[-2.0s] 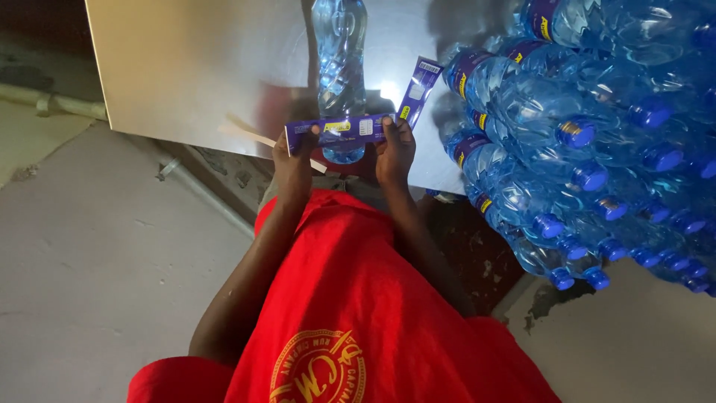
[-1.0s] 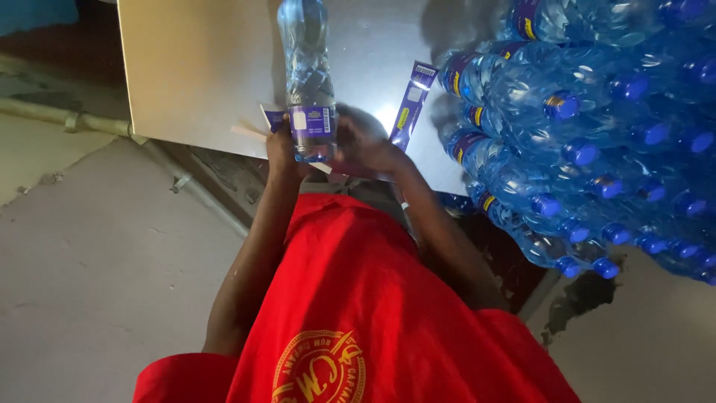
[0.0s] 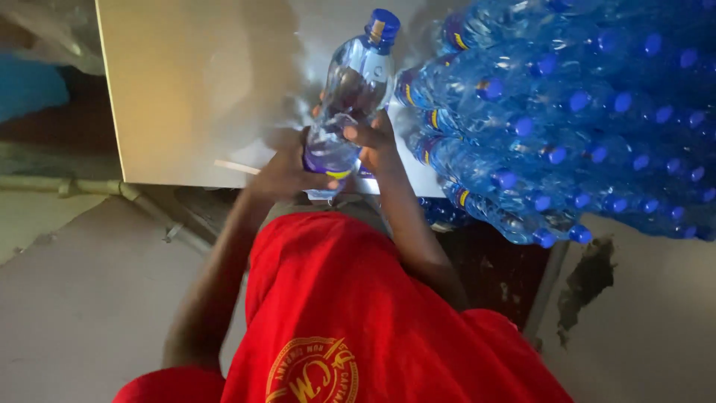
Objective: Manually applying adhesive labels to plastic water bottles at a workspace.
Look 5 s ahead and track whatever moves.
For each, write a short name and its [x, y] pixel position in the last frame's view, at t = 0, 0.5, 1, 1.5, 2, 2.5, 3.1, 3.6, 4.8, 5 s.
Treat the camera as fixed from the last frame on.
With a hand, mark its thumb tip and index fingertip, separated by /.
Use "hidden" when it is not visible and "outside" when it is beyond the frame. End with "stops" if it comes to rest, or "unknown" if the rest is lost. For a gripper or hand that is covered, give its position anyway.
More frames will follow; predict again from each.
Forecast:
clear blue water bottle: [349, 101] [413, 23] [453, 37] stops
purple bottle label: [376, 127] [376, 127] [368, 127] [370, 133] [350, 126] [264, 99] [111, 66] [297, 131] [389, 114] [354, 95]
white backing paper strip: hidden hidden hidden hidden hidden hidden [329, 198] [302, 192] stops
left hand: [338, 181]/[339, 135] [413, 65]/[402, 5] [433, 64]/[433, 10] [374, 115]/[381, 109] [353, 118]/[354, 118] [265, 96]/[265, 95] [70, 67]/[79, 72] [310, 130]/[301, 113] unknown
right hand: [344, 133]/[334, 89] [387, 128]/[408, 105] [363, 135]/[378, 119] [368, 139]/[366, 136] [361, 128]/[358, 108] [352, 163]/[360, 136] [347, 195]/[347, 176] [310, 129]/[312, 116] [419, 149]/[443, 128] [395, 127]/[410, 107]

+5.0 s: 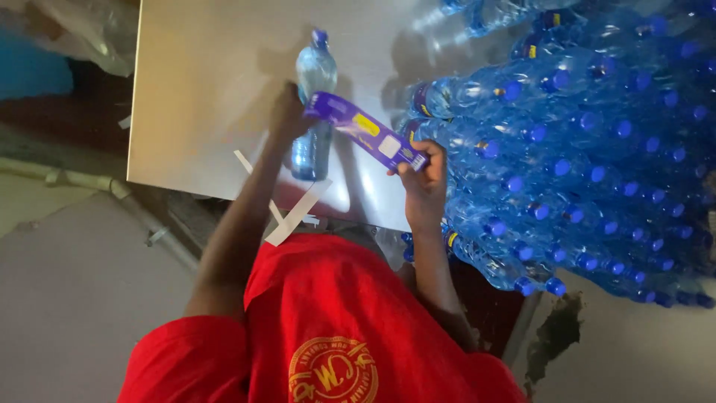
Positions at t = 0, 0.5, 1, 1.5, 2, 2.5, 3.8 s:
purple bottle label: [367, 129] [319, 157] [328, 173] [328, 169] [319, 164] [304, 161] hidden
clear blue water bottle: [314, 109] [331, 128] [331, 128] [331, 128] [324, 129] [305, 127] [389, 201]
left hand: [327, 98]/[300, 87] [299, 147]/[298, 147] [316, 163]/[311, 160] [318, 161]/[312, 165] [302, 156]/[300, 160] [295, 167]/[297, 169] [371, 234]/[396, 178]
right hand: [401, 163]/[416, 146] [352, 166]/[360, 151] [367, 162]/[367, 169] [369, 156]/[368, 166] [348, 149]/[346, 157] [325, 152]/[317, 150] [366, 215]/[413, 190]

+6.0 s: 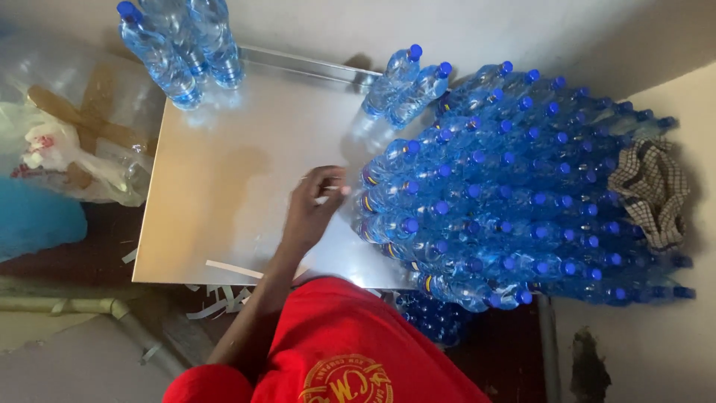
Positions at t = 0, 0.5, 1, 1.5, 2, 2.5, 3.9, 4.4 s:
banded bundle of purple labels: hidden [356, 193] [304, 196] [319, 203] [313, 195] [320, 198] stops
left hand: [349, 189]/[344, 172] [350, 185]/[378, 166] [324, 223]/[336, 161] [341, 230]/[355, 179] [335, 206]/[340, 180] [343, 211]/[347, 186] [343, 211]/[351, 194] [340, 213]/[349, 200]
right hand: [707, 203]/[682, 185] [418, 257]/[415, 238] [370, 266]/[376, 230] [401, 239]/[390, 239] [372, 272]/[371, 253] [391, 244]/[392, 246] [389, 253]/[387, 248] [391, 235]/[386, 232]

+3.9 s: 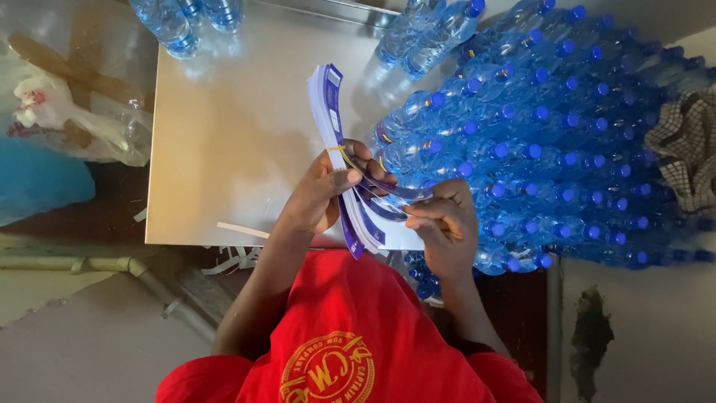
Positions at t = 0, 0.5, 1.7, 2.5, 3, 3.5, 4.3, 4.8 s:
banded bundle of purple labels: [341, 157] [339, 161] [330, 162] [334, 166] [340, 177] [242, 155] [357, 151] hidden
small stack of purple labels: hidden hidden hidden hidden hidden [398, 201] [302, 153] [313, 153]
left hand: [363, 172]/[370, 152] [358, 173]/[367, 159] [353, 184]/[363, 156] [360, 180]/[366, 159] [356, 193]/[367, 175] [241, 151]/[255, 146] [362, 162]/[360, 133] [325, 140]/[323, 129]
right hand: [412, 216]/[409, 211] [414, 198]/[408, 194] [392, 230]/[394, 225] [397, 228]/[415, 216] [414, 210]/[411, 206] [486, 202]/[485, 201] [346, 213]/[365, 154] outside

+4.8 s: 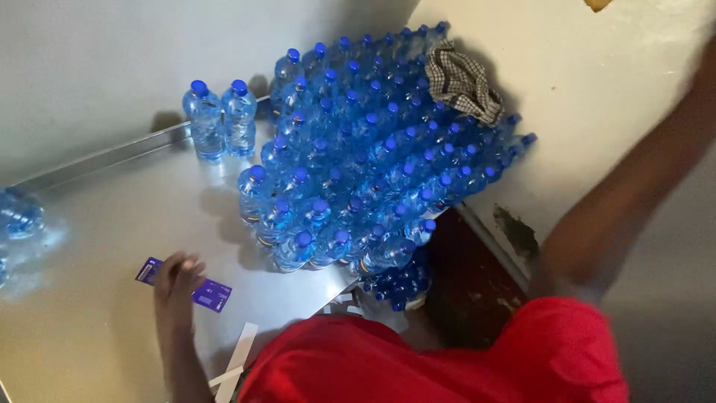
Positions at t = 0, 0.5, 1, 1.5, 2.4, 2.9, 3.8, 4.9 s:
small stack of purple labels: [185, 284] [188, 286] [176, 294] [168, 290] stops
purple bottle label: hidden hidden hidden [173, 281] [187, 303] [61, 349] [196, 283] [104, 267]
left hand: [191, 263]/[186, 255] [186, 278]/[160, 293] [173, 294]/[160, 304] [174, 304]/[168, 294] [157, 313]/[166, 312] [45, 364]/[48, 360] [46, 382]/[81, 377] outside
right hand: [542, 78]/[586, 32] [456, 136]/[447, 103] [249, 328]/[234, 306] [182, 296]/[191, 269] [196, 294]/[199, 283] [226, 330]/[219, 315] [217, 259]/[227, 248] [158, 283]/[159, 263]

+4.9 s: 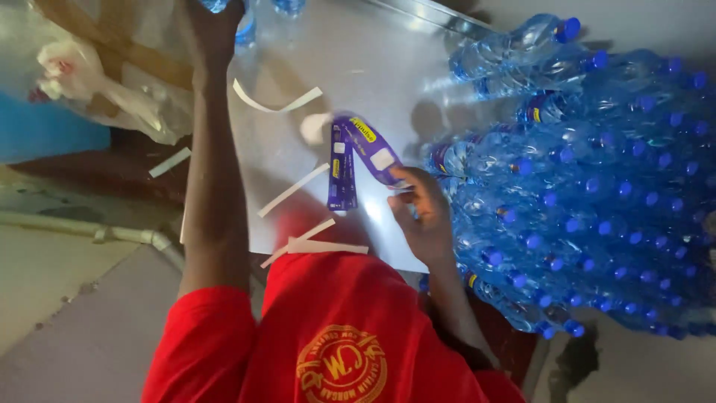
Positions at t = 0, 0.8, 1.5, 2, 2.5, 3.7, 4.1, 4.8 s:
purple bottle label: [364, 140] [285, 163] [288, 184] [286, 184] [268, 189] [295, 189] [371, 216] hidden
clear blue water bottle: [229, 17] [281, 136] [281, 136] [281, 136] [266, 148] [313, 128] [394, 152] [482, 124]
left hand: [244, 1]/outside [259, 163]/[255, 156] [261, 185]/[260, 181] [258, 184]/[257, 181] [251, 184]/[258, 184] [305, 191]/[261, 157] [377, 231]/[368, 159] [476, 140]/[484, 97]
right hand: [392, 196]/[397, 172] [307, 164]/[322, 151] [318, 176]/[331, 169] [310, 174]/[322, 166] [291, 169]/[286, 172] [309, 130]/[314, 107] [372, 196]/[405, 145] [380, 202]/[383, 187]

